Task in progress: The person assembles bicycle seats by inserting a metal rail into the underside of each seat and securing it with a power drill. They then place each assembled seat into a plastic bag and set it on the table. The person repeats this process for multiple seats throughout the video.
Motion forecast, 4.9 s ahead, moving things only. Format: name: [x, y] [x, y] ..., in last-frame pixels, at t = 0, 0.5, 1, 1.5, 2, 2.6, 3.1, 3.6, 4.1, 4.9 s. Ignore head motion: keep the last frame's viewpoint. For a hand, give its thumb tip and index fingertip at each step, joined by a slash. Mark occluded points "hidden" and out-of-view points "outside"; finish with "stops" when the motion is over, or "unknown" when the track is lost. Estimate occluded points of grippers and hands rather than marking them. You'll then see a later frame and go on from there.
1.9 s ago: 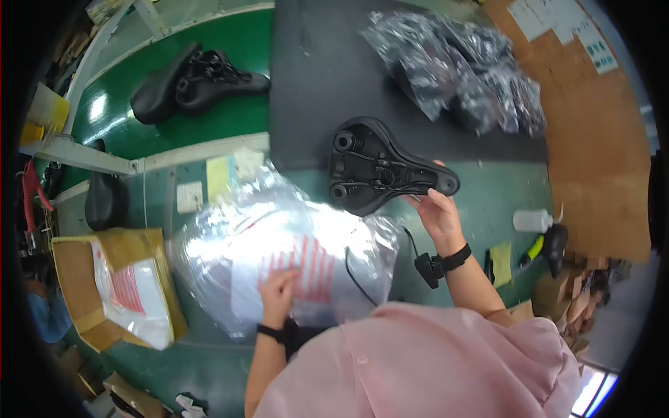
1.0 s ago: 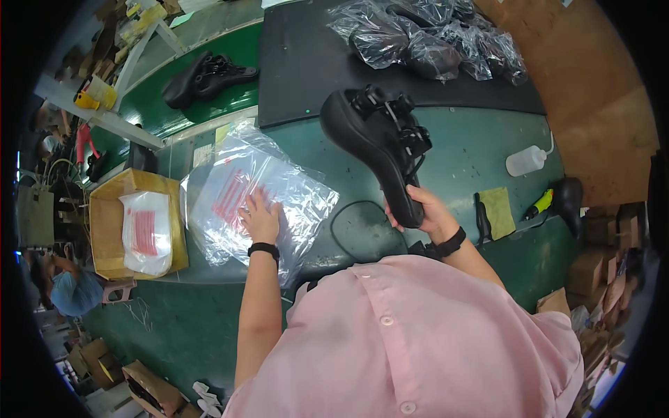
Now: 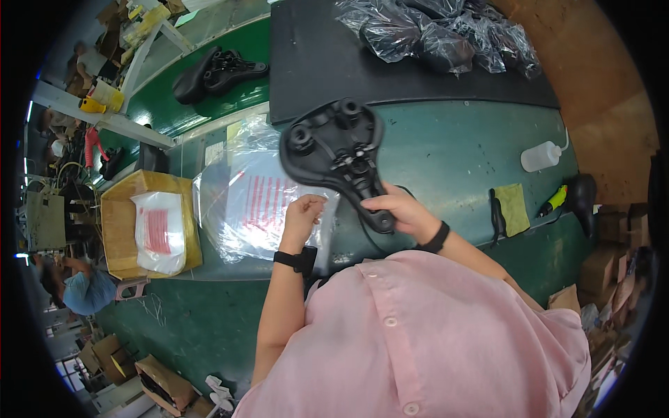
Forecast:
black bicycle seat: [341, 157] [331, 157] [306, 211] [340, 140] [386, 35] stops
black bicycle seat: [230, 71] [230, 71] [230, 71] [230, 71] [230, 71] [231, 66] [366, 132] [360, 158] [331, 151] [330, 149]
clear plastic bag with red print: [280, 209] [298, 211] [302, 199] [345, 150] [382, 32] stops
clear plastic bag with red print: hidden hidden hidden [283, 206] [283, 206] [255, 195] [249, 196] [249, 202] [265, 203] [275, 202]
left hand: [319, 203]/[323, 205] [253, 215]/[258, 219] [255, 201]/[264, 197] [388, 245]/[408, 224] [268, 228]/[256, 207] [232, 226]/[212, 215] [312, 196]/[302, 178] [288, 197]/[283, 199] [273, 199]/[275, 204] [286, 199]/[292, 203]
right hand: [364, 201]/[356, 186] [338, 190]/[340, 177] [349, 222]/[338, 201] [350, 170]/[351, 160] [298, 56]/[302, 48] [253, 71]/[246, 90] [375, 181]/[396, 155] [362, 180]/[355, 186] [335, 174]/[331, 181] [330, 174]/[328, 180]

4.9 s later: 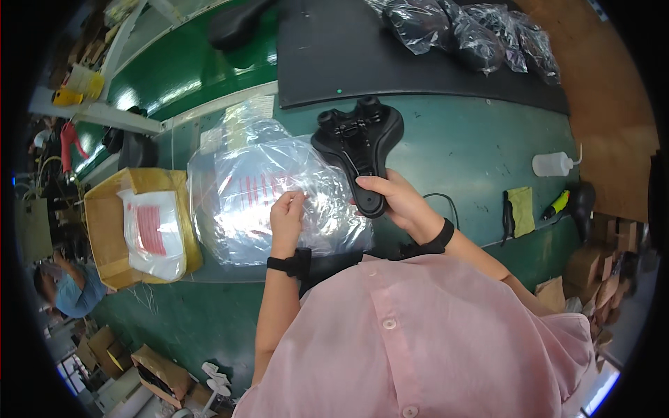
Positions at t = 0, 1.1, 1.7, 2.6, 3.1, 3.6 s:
black bicycle seat: [360, 146] [406, 128] stops
black bicycle seat: [238, 25] [230, 16] [363, 56] [323, 208] [410, 118] outside
clear plastic bag with red print: [293, 204] [286, 192] [283, 193] [315, 222] [404, 103] outside
left hand: [301, 196]/[307, 200] [303, 222]/[305, 225] [293, 198]/[298, 204] [325, 239]/[328, 228] [365, 256]/[370, 234] [277, 238]/[262, 211]
right hand: [362, 176]/[355, 181] [289, 15]/[261, 4] [442, 146]/[424, 122] [351, 229]/[343, 198] [425, 101]/[415, 96] [192, 88]/[190, 75]

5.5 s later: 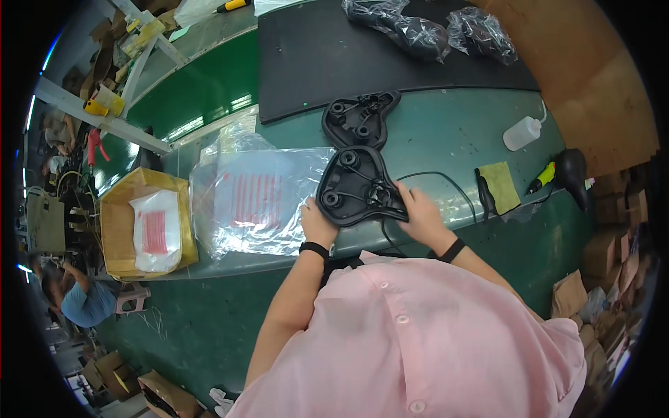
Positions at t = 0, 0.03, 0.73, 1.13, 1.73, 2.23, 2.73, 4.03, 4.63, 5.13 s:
black bicycle seat: [359, 189] [356, 189] [311, 167] [278, 169] [271, 205] [278, 158] [327, 8] hidden hidden hidden
black bicycle seat: [147, 160] [147, 160] [147, 160] [147, 160] [147, 160] [147, 160] [147, 160] [233, 109] [343, 201] [337, 225]
clear plastic bag with red print: [270, 201] [268, 202] [253, 207] [267, 206] [270, 197] [275, 154] [329, 6] hidden hidden hidden
clear plastic bag with red print: hidden hidden hidden hidden hidden [264, 212] [264, 212] [278, 201] [255, 189] [240, 187]
left hand: [330, 213]/[320, 200] [328, 212]/[319, 200] [286, 210]/[288, 216] [273, 213]/[273, 212] [238, 200]/[245, 195] [367, 238]/[377, 220] [271, 232]/[270, 219] [249, 231]/[253, 230] [254, 208]/[243, 189] [297, 171]/[291, 163]
right hand: [398, 222]/[400, 182] [396, 223]/[398, 184] [348, 209]/[337, 193] [299, 200]/[300, 184] [326, 207]/[310, 189] [300, 186]/[305, 171] [275, 31]/[274, 33] [240, 118]/[227, 97] [379, 253]/[379, 236] [373, 256]/[378, 223]

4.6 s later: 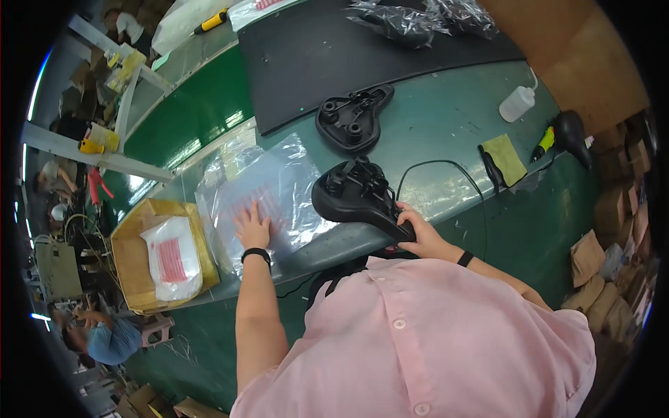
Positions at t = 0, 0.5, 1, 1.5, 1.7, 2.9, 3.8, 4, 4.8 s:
black bicycle seat: [352, 118] [352, 118] [352, 118] [352, 118] [352, 118] [352, 118] [352, 118] [352, 118] [391, 131]
black bicycle seat: [358, 199] [355, 223] [340, 213] [307, 140] [296, 160] [324, 190] [393, 12] [393, 12] hidden
clear plastic bag with red print: [267, 201] [251, 201] [249, 201] [262, 208] [274, 203] [309, 186] [390, 10] [390, 10] hidden
lime green electric screwdriver: [545, 142] [545, 142] [545, 142] [545, 142] [545, 142] [545, 142] [545, 142] [545, 142] [545, 159]
left hand: [268, 219]/[254, 203] [306, 176]/[298, 169] [278, 180]/[271, 190] [309, 191]/[304, 191] [290, 206]/[291, 206] [308, 230]/[312, 226] [258, 237]/[256, 214] [272, 170]/[271, 149] [374, 153]/[386, 135]
right hand: [402, 243]/[400, 226] [395, 248]/[395, 214] [363, 237]/[362, 224] [321, 189]/[315, 168] [309, 197]/[311, 178] [337, 213]/[337, 197] [506, 159]/[504, 166] [560, 174]/[557, 180] [542, 166]/[532, 160]

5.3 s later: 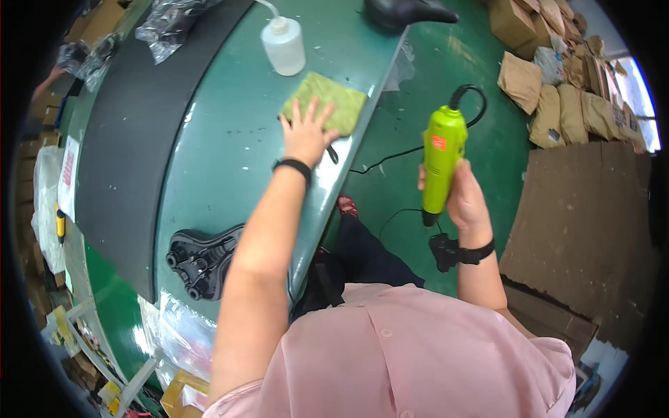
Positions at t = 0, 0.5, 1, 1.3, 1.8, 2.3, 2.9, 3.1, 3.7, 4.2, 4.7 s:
black bicycle seat: [207, 259] [207, 258] [209, 268] [205, 269] [202, 277] [199, 282] [211, 264] [222, 252] [224, 255] [232, 260] [245, 252]
lime green electric screwdriver: [441, 162] [434, 180] [295, 243] [252, 255] [230, 265] [228, 256] [287, 161] [277, 169] stops
left hand: [336, 133]/[332, 104] [237, 263]/[220, 225] [248, 249]/[237, 224] [251, 247]/[239, 226] [250, 245]/[239, 226] [253, 241]/[240, 226] [253, 244]/[251, 224] [262, 229]/[238, 220] [262, 222]/[247, 216] [252, 219]/[234, 213] [253, 239]/[242, 221]
right hand: [464, 158]/[431, 141] [463, 161]/[427, 150] [326, 247]/[299, 191] [306, 277]/[252, 231] [275, 292]/[218, 243] [242, 266]/[211, 235] [271, 171]/[277, 148] [268, 162]/[267, 136] [284, 246]/[275, 222] [251, 258]/[250, 221] [263, 258]/[255, 231]

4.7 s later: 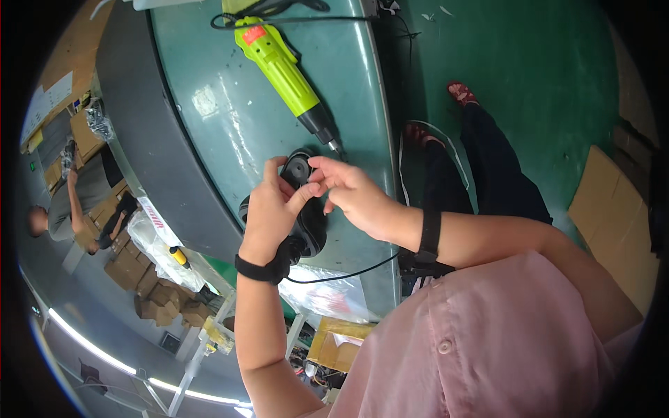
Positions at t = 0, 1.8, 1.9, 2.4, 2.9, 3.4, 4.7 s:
black bicycle seat: [291, 209] [289, 223] [287, 227] [278, 220] [291, 200] [294, 190] [283, 222]
left hand: [307, 178]/[287, 163] [304, 195]/[301, 178] [305, 195]/[302, 178] [317, 184]/[313, 167] [322, 157]/[323, 158] [321, 138]/[307, 132] [311, 173]/[307, 173]
right hand: [328, 195]/[306, 166] [328, 179]/[318, 172] [323, 179]/[314, 176] [329, 175]/[307, 164] [342, 140]/[325, 139] [326, 129]/[324, 126] [358, 178]/[330, 167]

